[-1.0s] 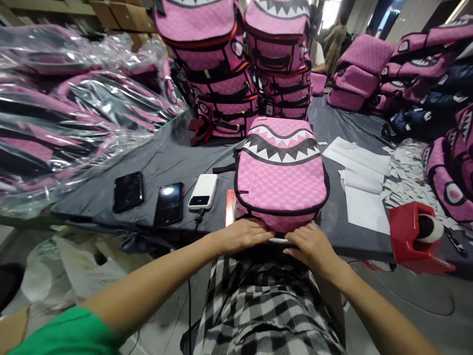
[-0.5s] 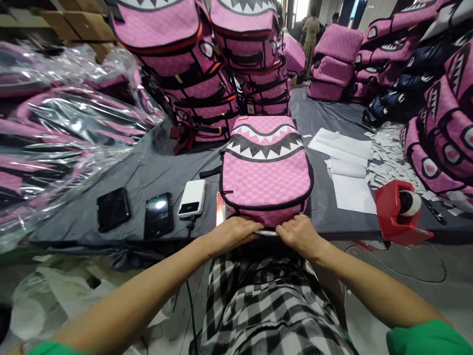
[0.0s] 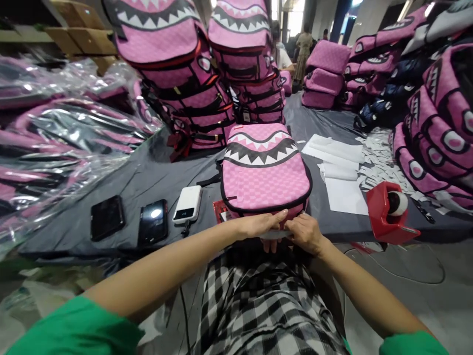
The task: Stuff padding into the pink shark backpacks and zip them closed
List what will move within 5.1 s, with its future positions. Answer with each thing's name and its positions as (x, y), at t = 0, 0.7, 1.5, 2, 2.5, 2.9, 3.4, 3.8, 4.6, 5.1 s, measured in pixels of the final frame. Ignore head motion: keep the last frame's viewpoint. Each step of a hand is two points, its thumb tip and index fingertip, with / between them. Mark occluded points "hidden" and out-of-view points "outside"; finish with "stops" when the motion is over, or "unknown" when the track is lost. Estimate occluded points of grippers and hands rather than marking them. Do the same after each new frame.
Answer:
pink shark backpack: (265, 173) (263, 178) (255, 175) (255, 172) (253, 168) (252, 170) (250, 168) (259, 171) stops
white paper handle wrap: (273, 235) (298, 231) (295, 218) (294, 220) (302, 210) (303, 210) (302, 210) (301, 212) (305, 208) (305, 207)
left hand: (294, 212)/(282, 248) (294, 243)/(288, 252) (300, 228)/(295, 230) (304, 218)/(299, 229) (306, 216)/(298, 218) (304, 226)/(298, 220) (307, 227)/(300, 220) (308, 240)/(302, 221) (303, 221)/(303, 215) (301, 219)/(301, 213)
right hand: (282, 229)/(282, 229) (299, 235)/(299, 214) (300, 205)/(305, 205) (299, 198)/(302, 205) (379, 204)/(376, 213) (408, 219)/(402, 229) (404, 234)/(401, 251) (306, 226)/(302, 234) (294, 218)/(294, 219) (301, 227)/(294, 223)

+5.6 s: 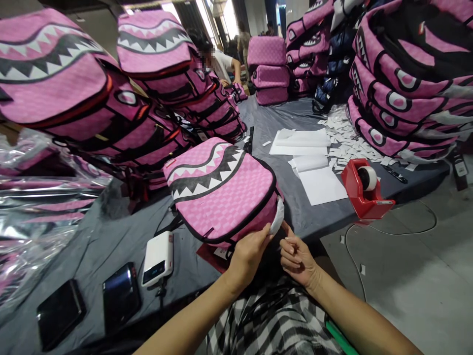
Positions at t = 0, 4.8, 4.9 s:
pink shark backpack: (223, 193) hidden (198, 208)
white paper handle wrap: (278, 217) hidden (147, 263)
right hand: (285, 240)/(276, 225) (323, 157)/(326, 153) (325, 159)/(326, 151)

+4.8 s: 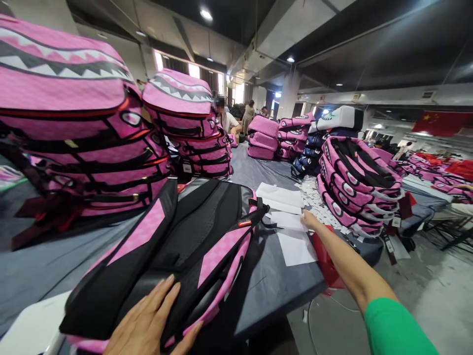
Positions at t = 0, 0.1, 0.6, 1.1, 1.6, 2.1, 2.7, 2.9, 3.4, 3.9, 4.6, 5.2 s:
white tissue paper sheet: (290, 221) (290, 221) (313, 251) (270, 347) outside outside (215, 323) (219, 327) outside outside outside outside
right hand: (298, 218)/(301, 215) (300, 221)/(301, 214) (313, 236)/(307, 221) (300, 338)/(287, 283) (265, 349)/outside (279, 329)/(275, 347) (195, 334)/(212, 335) (193, 346)/(207, 333) (202, 339)/(201, 327) (209, 322)/(212, 323) (171, 350)/outside outside

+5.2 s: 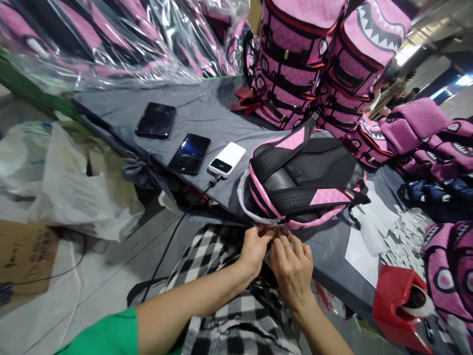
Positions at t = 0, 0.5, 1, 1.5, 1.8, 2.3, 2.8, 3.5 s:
white tissue paper sheet: (272, 237) (276, 239) (275, 237) (283, 242) (289, 246) (287, 259) (289, 262) (289, 254)
left hand: (280, 230)/(278, 227) (280, 230)/(275, 231) (280, 233)/(277, 228) (287, 234)/(286, 227) (294, 239)/(290, 233) (287, 239)/(280, 235) (290, 239)/(281, 235) (295, 239)/(287, 238)
right hand: (277, 245)/(274, 240) (283, 230)/(281, 235) (283, 231)/(281, 239) (292, 230)/(285, 232) (298, 237)/(294, 234) (435, 334)/(421, 342) outside (292, 230)/(292, 237)

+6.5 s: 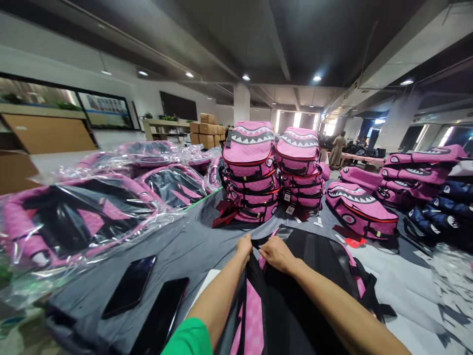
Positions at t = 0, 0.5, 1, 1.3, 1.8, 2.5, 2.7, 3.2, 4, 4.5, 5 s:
pink shark backpack: (303, 296) (303, 303) (314, 310) (316, 309) (326, 307) (328, 321) (320, 309) (328, 316) (319, 327) (308, 303) (302, 300)
right hand: (261, 250)/(267, 258) (265, 224)/(263, 221) unknown

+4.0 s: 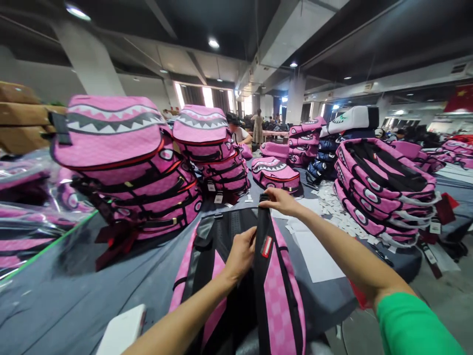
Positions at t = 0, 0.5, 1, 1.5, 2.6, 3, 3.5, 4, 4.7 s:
pink shark backpack: (240, 281) (239, 269) (239, 270) (243, 309) (244, 282) (241, 285) (239, 285) (238, 282) (241, 279)
left hand: (264, 238)/(265, 243) (248, 269)/(236, 292) (223, 226)/(218, 218) (223, 258)/(222, 249) (245, 238)/(229, 228) (235, 228)/(229, 221) (257, 325)/(248, 331) (242, 286)/(243, 274) (259, 303)/(242, 272)
right hand: (255, 204)/(262, 201) (244, 222)/(249, 208) (247, 225)/(247, 211) (258, 245)/(253, 239) (257, 222)/(256, 215) (238, 281)/(233, 261) (239, 277)/(234, 262) outside (256, 267)/(251, 268)

